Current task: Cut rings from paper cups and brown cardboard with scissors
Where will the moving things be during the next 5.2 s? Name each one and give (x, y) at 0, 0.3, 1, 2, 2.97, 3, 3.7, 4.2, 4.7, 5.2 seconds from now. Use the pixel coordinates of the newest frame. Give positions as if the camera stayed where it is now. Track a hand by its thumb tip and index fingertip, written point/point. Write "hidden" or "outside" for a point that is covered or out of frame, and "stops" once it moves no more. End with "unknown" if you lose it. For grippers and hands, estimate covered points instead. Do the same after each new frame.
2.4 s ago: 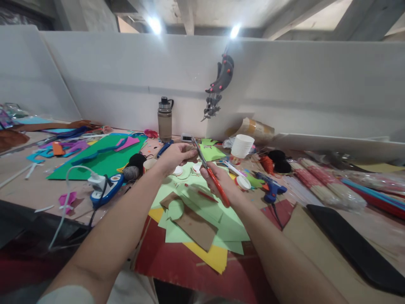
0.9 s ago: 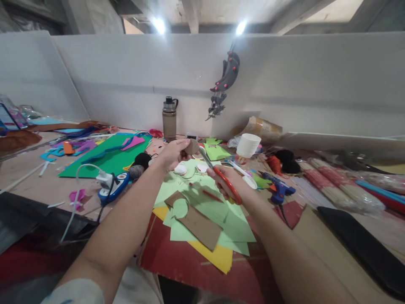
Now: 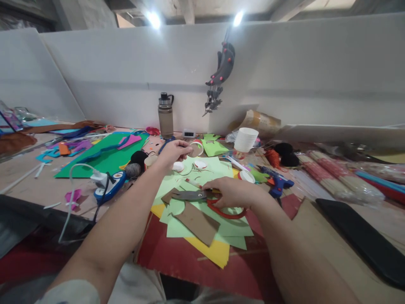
small brown cardboard disc: (194, 150) (197, 160) (213, 161) (207, 161) (207, 162) (207, 162) (207, 162) (204, 159) stops
left hand: (192, 149)/(189, 147) (196, 156)/(194, 155) (201, 171)/(201, 160) (210, 165)/(206, 154) (206, 157)/(209, 156) (207, 157)/(208, 156) (209, 159)/(211, 158) (205, 162)/(207, 154) stops
right hand: (217, 205)/(201, 191) (209, 190)/(205, 182) (209, 166)/(213, 157) (208, 167)/(207, 154) (209, 166)/(207, 157) (209, 167)/(207, 158) (209, 168)/(206, 158) (210, 162)/(210, 152) (207, 168)/(208, 150) (209, 167)/(208, 150)

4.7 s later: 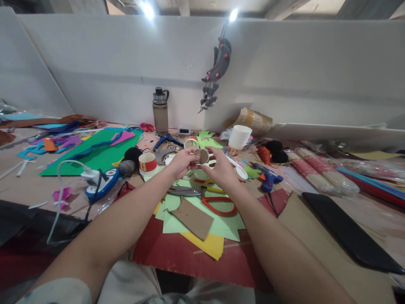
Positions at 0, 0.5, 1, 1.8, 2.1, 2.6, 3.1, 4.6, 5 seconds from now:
small brown cardboard disc: (202, 156) (202, 156) (204, 157) (205, 158) (205, 158) (206, 158) (206, 161) (212, 160) (210, 162)
white paper cup base: hidden hidden hidden hidden hidden hidden hidden (188, 138) (193, 155)
left hand: (201, 158)/(203, 151) (202, 158)/(203, 153) (203, 154)/(204, 153) (206, 155)/(206, 158) (204, 154)/(206, 156) (203, 154)/(206, 155) (203, 155)/(207, 155) (183, 137)/(185, 139) (193, 152)/(191, 151)
right hand: (203, 165)/(204, 147) (204, 164)/(204, 147) (206, 160)/(204, 152) (209, 159)/(210, 156) (207, 161)/(206, 154) (210, 155)/(211, 154) (211, 155)/(209, 154) (207, 162)/(211, 156) (210, 161)/(212, 157)

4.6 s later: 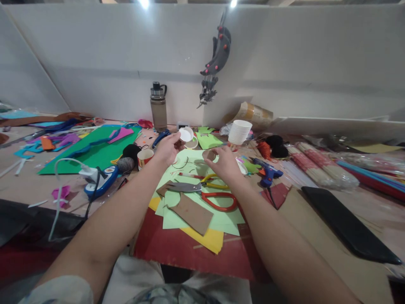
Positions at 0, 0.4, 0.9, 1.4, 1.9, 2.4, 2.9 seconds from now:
scissors with red and yellow handles: (202, 189) (202, 189) (202, 189) (203, 189) (221, 150) (216, 144) (224, 143)
brown cardboard sheet: (191, 212) (191, 212) (191, 212) (191, 212) (191, 212) (192, 216) (208, 176)
white paper cup base: (186, 134) (192, 151) (194, 160) stops
left hand: (182, 133)/(183, 135) (192, 148)/(190, 147) (191, 152)/(187, 155) (185, 135)/(184, 139) (204, 151)/(197, 157) (169, 193)/(168, 185) (207, 146)/(201, 150)
right hand: (206, 158)/(210, 152) (209, 157)/(211, 152) (213, 179)/(206, 170) (218, 196)/(199, 181) (213, 160)/(211, 142) (208, 158)/(206, 136) (212, 142)/(213, 138)

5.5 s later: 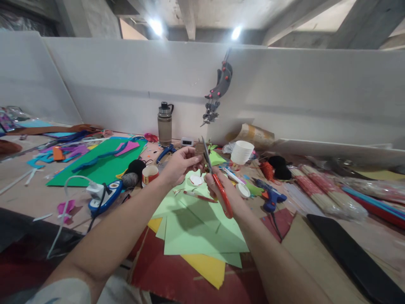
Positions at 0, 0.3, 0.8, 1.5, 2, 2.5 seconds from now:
scissors with red and yellow handles: hidden hidden (212, 174) (240, 166) (217, 172) (245, 164)
brown cardboard sheet: (200, 151) (201, 152) (192, 143) (220, 211) (204, 232) (209, 235)
left hand: (205, 157)/(198, 156) (205, 158)/(199, 156) (189, 145)/(185, 147) (218, 195)/(212, 197) (211, 210)/(204, 209) (217, 204)/(215, 196)

